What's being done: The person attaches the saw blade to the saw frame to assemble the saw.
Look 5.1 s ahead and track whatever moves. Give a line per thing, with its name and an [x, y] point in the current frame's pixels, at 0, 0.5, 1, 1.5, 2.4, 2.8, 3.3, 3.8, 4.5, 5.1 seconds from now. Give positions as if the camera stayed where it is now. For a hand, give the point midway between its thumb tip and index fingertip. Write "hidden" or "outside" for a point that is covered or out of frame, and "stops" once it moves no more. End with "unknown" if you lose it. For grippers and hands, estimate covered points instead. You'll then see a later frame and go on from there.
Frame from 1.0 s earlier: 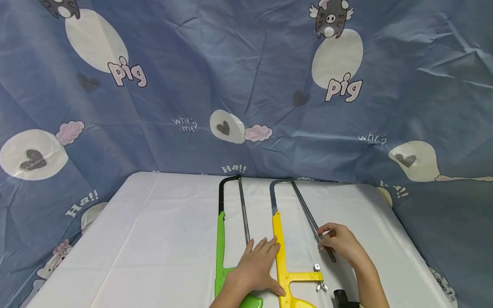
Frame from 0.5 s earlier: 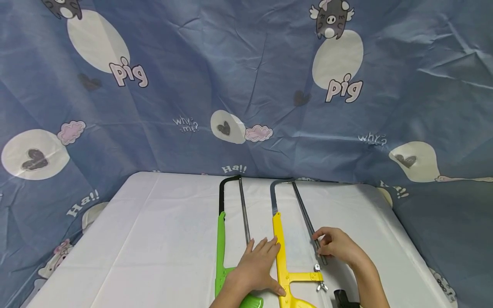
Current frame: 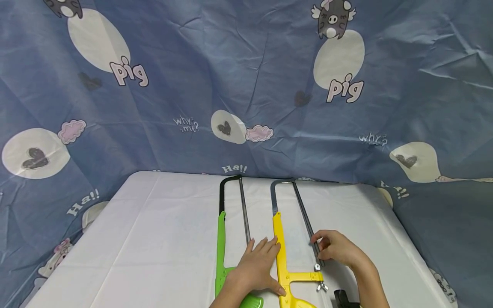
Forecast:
right hand: [310, 251] [313, 258] [313, 260] [313, 264] stops

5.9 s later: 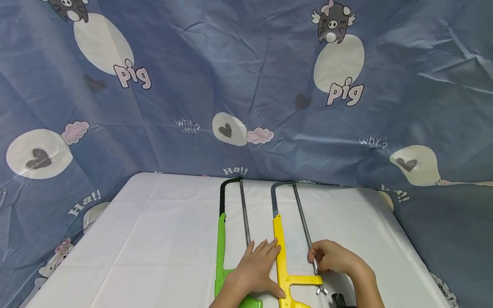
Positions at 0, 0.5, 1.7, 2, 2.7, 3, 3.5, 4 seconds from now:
right hand: [311, 266] [312, 268] [310, 260] [310, 262] [321, 282] [318, 288] [315, 288] [319, 287]

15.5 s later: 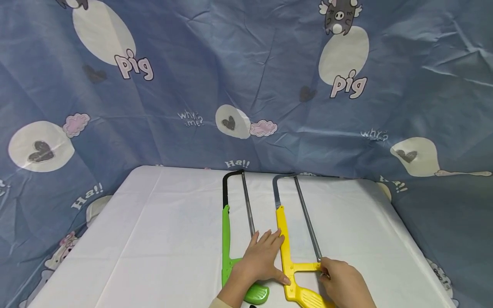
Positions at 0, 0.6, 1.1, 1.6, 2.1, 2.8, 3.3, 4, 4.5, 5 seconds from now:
right hand: [314, 278] [314, 278] [315, 275] [314, 276] [316, 276] [320, 276] [321, 278] [314, 277] [317, 275] [323, 274]

